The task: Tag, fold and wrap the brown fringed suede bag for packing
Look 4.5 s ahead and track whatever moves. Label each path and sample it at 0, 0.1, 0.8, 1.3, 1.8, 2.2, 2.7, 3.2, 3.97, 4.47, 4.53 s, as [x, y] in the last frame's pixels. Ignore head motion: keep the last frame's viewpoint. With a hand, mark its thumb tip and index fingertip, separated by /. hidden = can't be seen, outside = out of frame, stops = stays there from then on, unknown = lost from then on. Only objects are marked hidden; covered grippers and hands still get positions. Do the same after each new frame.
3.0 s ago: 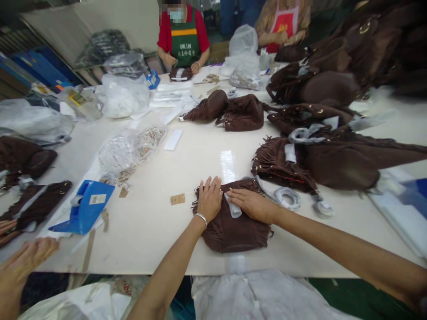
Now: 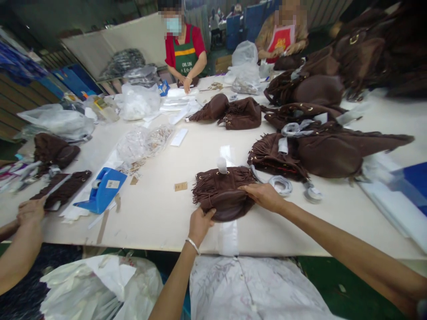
left hand: [214, 210]/[212, 209] [215, 212]/[207, 205] [218, 213]/[230, 203] [239, 221]/[231, 208] [239, 217]/[245, 201] [237, 219]/[245, 204] [238, 222]/[244, 204] [242, 221]/[243, 201] [234, 198]/[236, 190] [223, 180]/[209, 168] [224, 179]/[209, 167]
right hand: [250, 194]/[240, 190] [250, 194]/[241, 190] [251, 200]/[240, 197] [265, 207]/[262, 197] [260, 209]/[257, 205] [264, 209]/[258, 209] [240, 170]/[240, 168] [237, 162]/[243, 166] [233, 173]/[237, 165] stops

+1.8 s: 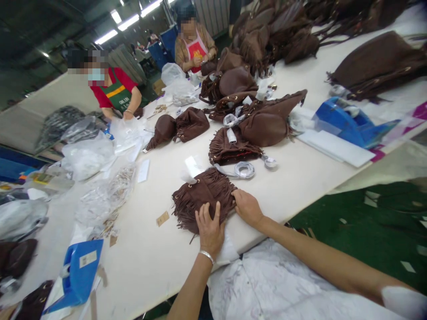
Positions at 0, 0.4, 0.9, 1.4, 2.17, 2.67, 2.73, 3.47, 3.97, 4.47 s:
left hand: [222, 218]/[218, 202] [222, 221]/[221, 204] [225, 222]/[220, 204] [226, 221]/[217, 202] [205, 205]/[205, 197] [196, 191]/[178, 187] [195, 191]/[178, 186] [199, 196]/[182, 189] [200, 202]/[184, 192] [189, 206]/[182, 198]
right hand: [236, 201]/[232, 198] [239, 199]/[235, 201] [205, 175]/[205, 173] [201, 169]/[209, 169] [201, 181]/[202, 171] stops

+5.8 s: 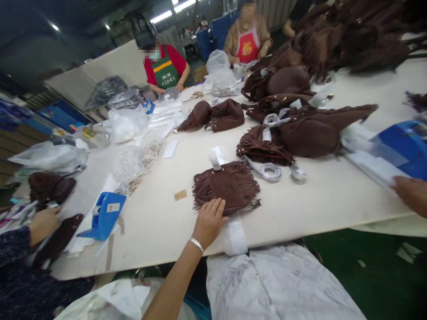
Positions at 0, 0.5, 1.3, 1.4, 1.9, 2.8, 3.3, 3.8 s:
folded white wrapping sheet: [372, 172] [357, 182] [222, 219] [225, 217] [234, 213] [264, 206] stops
left hand: [226, 217]/[226, 203] [226, 206]/[225, 194] [222, 196]/[222, 194] [222, 197]/[222, 195] [220, 203]/[218, 194] [229, 215]/[228, 208] [227, 212]/[225, 201] [216, 205]/[219, 210]

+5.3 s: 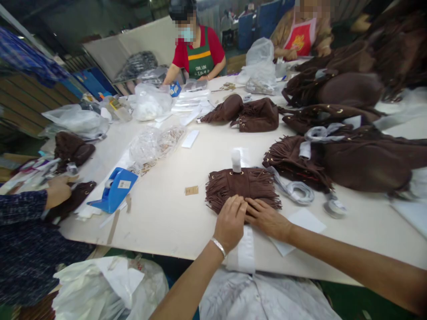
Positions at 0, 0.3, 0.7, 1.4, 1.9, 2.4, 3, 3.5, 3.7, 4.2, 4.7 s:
left hand: [237, 216]/[241, 205] [241, 217]/[241, 201] [243, 218]/[241, 202] [242, 216]/[233, 197] [243, 215]/[233, 198] [241, 214]/[230, 196] [239, 213]/[232, 196] [240, 214]/[237, 197] [243, 215]/[240, 198] [261, 208]/[265, 190] [261, 208]/[267, 191]
right hand: [254, 220]/[239, 215] [259, 211]/[240, 208] [204, 175]/[214, 172] [209, 168]/[219, 169] [202, 186]/[205, 182] [206, 183]/[213, 181] [209, 187]/[207, 176] [243, 208]/[242, 191] [244, 207]/[243, 190] [273, 178]/[265, 173] [267, 177]/[266, 174]

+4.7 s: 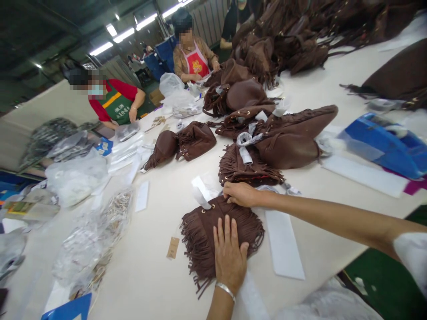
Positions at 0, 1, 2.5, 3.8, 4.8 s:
brown fringed suede bag: [222, 236] [221, 238] [214, 230] [215, 232] [221, 235]
left hand: [241, 242]/[235, 221] [246, 243]/[242, 221] [250, 245]/[240, 223] [244, 240]/[233, 219] [243, 241]/[235, 220]
right hand: [229, 201]/[227, 199] [215, 193]/[219, 191] [225, 211]/[214, 214] [217, 217]/[214, 210] [222, 221]/[221, 216]

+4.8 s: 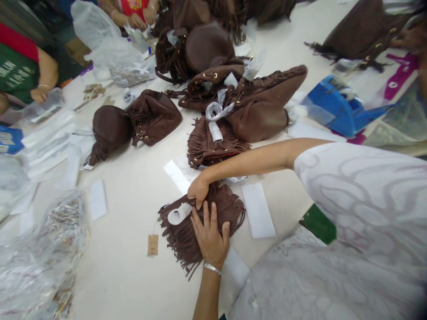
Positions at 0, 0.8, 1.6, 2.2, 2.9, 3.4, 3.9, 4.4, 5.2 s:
brown fringed suede bag: [202, 222] [201, 226] [201, 232] [199, 230] [198, 230] [198, 229] [195, 230] [195, 232] [199, 230]
left hand: [224, 221]/[214, 204] [222, 220]/[211, 204] [235, 227]/[211, 207] [223, 223]/[212, 206] [214, 223]/[208, 205] [212, 223]/[208, 205] [213, 224]/[210, 205] [207, 225]/[209, 206] [223, 253]/[214, 234]
right hand: [201, 207]/[199, 202] [212, 198]/[208, 192] [229, 211]/[224, 210] [239, 227]/[227, 213] [239, 222]/[232, 218] [222, 251]/[227, 240] [225, 222]/[232, 221] [212, 232]/[210, 219] [241, 226]/[230, 209]

